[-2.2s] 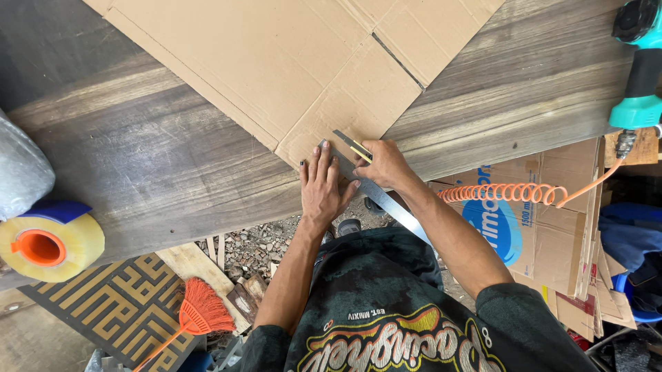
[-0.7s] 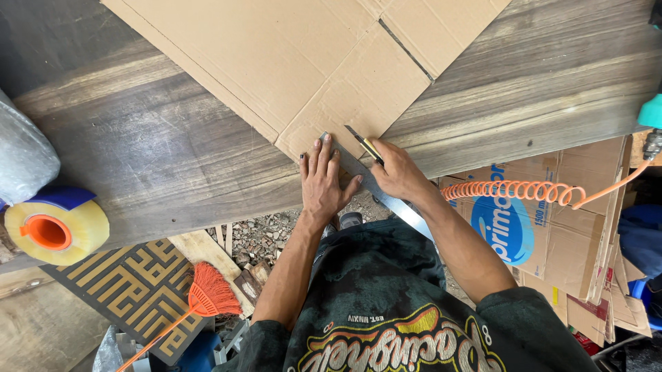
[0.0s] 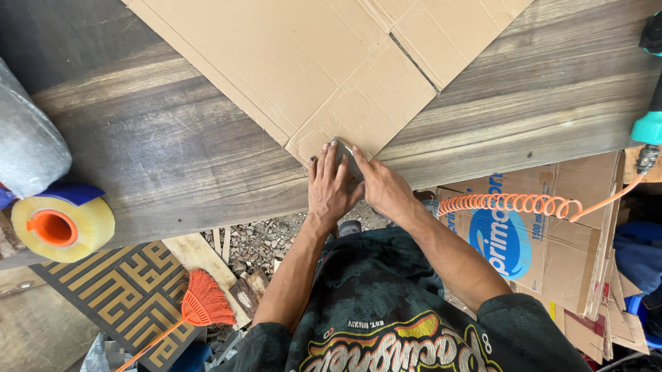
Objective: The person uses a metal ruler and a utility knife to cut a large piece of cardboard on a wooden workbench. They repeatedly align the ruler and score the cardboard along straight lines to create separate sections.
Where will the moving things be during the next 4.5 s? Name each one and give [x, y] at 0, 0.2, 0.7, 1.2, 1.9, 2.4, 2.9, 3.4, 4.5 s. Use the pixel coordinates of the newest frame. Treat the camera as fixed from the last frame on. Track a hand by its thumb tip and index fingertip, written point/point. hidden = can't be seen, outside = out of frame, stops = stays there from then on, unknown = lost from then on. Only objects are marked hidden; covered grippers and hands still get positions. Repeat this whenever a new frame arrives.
long metal ruler: [354, 168] [352, 167] [352, 167] [406, 226] [413, 228] [421, 234] [427, 241] [427, 243] [353, 170]
yellow utility knife: [355, 155] [354, 153] [353, 151] [353, 151] [354, 153] [362, 162] [368, 168] [373, 175] [377, 186]
right hand: [369, 175]/[354, 147] [368, 175]/[353, 148] [371, 178]/[353, 149] [374, 177]/[355, 150] [377, 178]/[355, 151] [384, 184]/[363, 160] [389, 188]/[369, 166] [391, 192]/[374, 170] [377, 203]/[384, 184]

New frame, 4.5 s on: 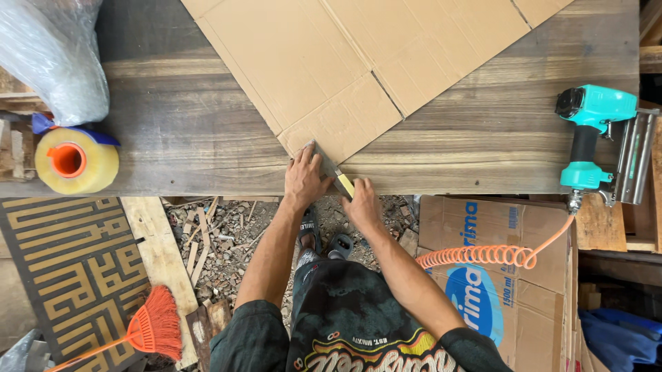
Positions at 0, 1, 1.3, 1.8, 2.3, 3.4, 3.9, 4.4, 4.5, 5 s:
long metal ruler: [329, 167] [305, 147] [329, 190] [345, 204] [286, 107] [321, 150] [311, 133] stops
yellow utility knife: [346, 185] [317, 144] [306, 126] [332, 159] [314, 142] [335, 145] [330, 131] stops
left hand: [332, 182]/[320, 158] [315, 157]/[291, 124] [310, 141]/[280, 99] [307, 132]/[280, 95] [306, 133]/[285, 105] [299, 116]/[287, 98] [315, 142]/[289, 103] [305, 124]/[287, 101] [300, 120]/[288, 102] [305, 124]/[289, 102]
right hand: [344, 199]/[353, 185] [320, 174]/[328, 158] [303, 147]/[313, 132] [324, 179]/[335, 167] [310, 157]/[315, 144] [324, 164]/[337, 156] [320, 148]/[336, 141] [324, 151]/[339, 141] [322, 148]/[338, 140] [319, 146]/[337, 137]

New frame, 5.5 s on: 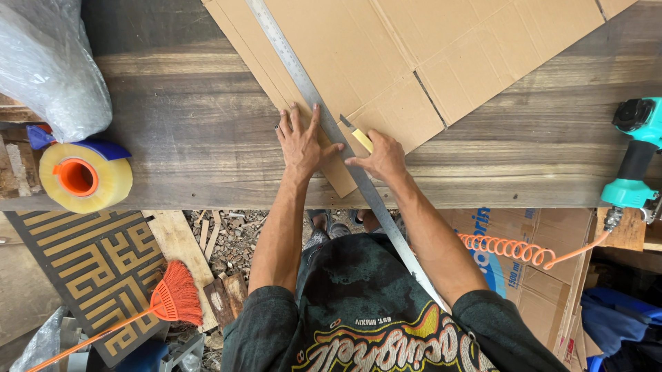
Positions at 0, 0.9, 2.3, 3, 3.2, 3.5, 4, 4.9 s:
left hand: [344, 149]/[317, 106] [353, 163]/[324, 118] [355, 167]/[329, 120] stops
right hand: [350, 158]/[367, 145] [356, 168]/[368, 146] [360, 169]/[365, 146] [362, 164]/[363, 144] [362, 164]/[363, 144] [363, 164]/[362, 144] [364, 163]/[363, 144] [371, 178]/[363, 147]

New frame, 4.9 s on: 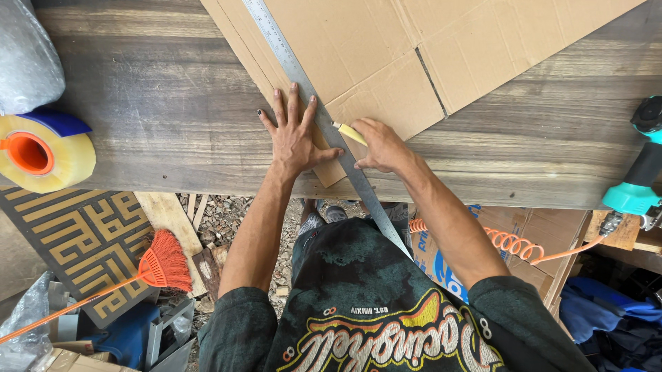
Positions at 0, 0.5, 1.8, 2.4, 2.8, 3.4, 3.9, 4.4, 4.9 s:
right hand: [359, 168]/[351, 133] [363, 174]/[347, 133] [353, 167]/[349, 126] [352, 169]/[348, 128] [352, 169]/[348, 128] [352, 169]/[347, 128] [351, 169]/[347, 128] [352, 153]/[349, 128] [351, 153]/[348, 130]

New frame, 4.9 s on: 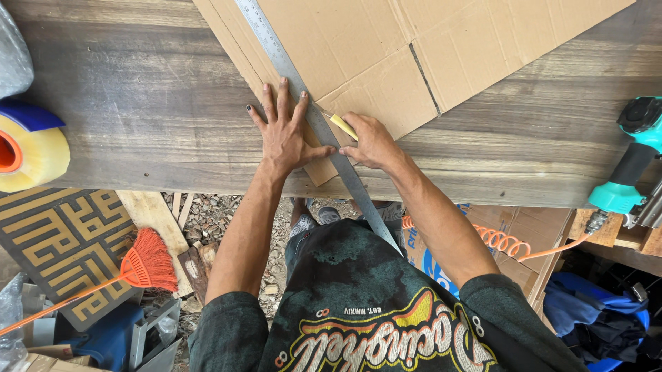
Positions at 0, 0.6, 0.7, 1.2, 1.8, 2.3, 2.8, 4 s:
long metal ruler: [325, 133] [324, 132] [322, 132] [316, 119] [310, 110] [304, 102] [294, 82] [254, 23]
yellow utility knife: [342, 125] [343, 124] [342, 123] [340, 116] [303, 48] [290, 25] outside outside
left hand: [334, 152]/[307, 96] [331, 150]/[301, 91] [332, 148]/[299, 87] [317, 131]/[291, 81] [296, 71]/[287, 65] [271, 57]/[258, 13] [270, 41]/outside outside
right hand: [344, 150]/[341, 127] [344, 151]/[342, 123] [343, 151]/[342, 123] [336, 140]/[340, 119] [296, 71]/[304, 52] [285, 57]/[293, 33] outside outside

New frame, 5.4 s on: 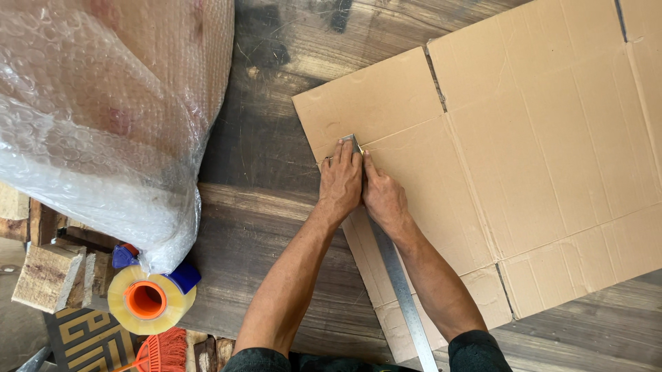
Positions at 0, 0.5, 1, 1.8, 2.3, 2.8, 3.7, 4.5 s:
long metal ruler: [388, 253] [390, 258] [388, 253] [387, 251] [386, 248] [385, 247] [388, 251] [357, 203]
yellow utility knife: [362, 152] [363, 153] [382, 138] [401, 116] [399, 114] [400, 116] [395, 150] [369, 195]
left hand: [359, 167]/[357, 163] [361, 168]/[357, 161] [364, 203]/[356, 162] [365, 204]/[357, 161] [364, 202]/[357, 161] [362, 202]/[357, 162] [364, 204]/[362, 155] [356, 204]/[347, 165]
right hand: [371, 182]/[365, 152] [373, 185]/[366, 155] [394, 151]/[385, 136] [376, 128]/[379, 126] [376, 127]/[381, 126] [379, 129]/[381, 128] [382, 168]/[398, 163] [356, 219]/[372, 209]

